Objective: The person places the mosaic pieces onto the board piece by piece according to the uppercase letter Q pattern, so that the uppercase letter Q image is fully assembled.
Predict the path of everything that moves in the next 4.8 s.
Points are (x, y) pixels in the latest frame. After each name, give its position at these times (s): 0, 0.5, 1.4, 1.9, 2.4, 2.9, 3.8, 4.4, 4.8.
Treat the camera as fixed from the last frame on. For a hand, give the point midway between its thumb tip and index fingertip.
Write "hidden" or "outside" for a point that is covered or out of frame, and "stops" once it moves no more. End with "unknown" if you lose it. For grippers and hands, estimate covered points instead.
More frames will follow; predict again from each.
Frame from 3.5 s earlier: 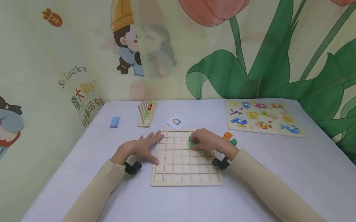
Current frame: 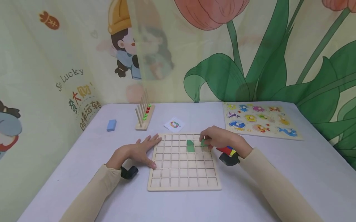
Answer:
green square tile: (203, 143) (194, 153) (192, 155) stops
right hand: (202, 146) (192, 152) (189, 158) (188, 159) (187, 159) (190, 157) (195, 152) (222, 137) (224, 138)

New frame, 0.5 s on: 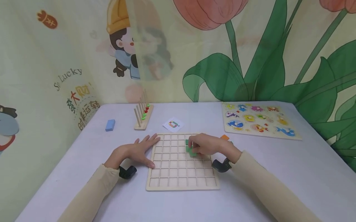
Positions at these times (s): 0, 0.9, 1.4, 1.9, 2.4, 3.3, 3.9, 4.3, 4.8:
right hand: (190, 152) (188, 158) (187, 159) (186, 159) (189, 156) (194, 152) (221, 137) (223, 138) (224, 138)

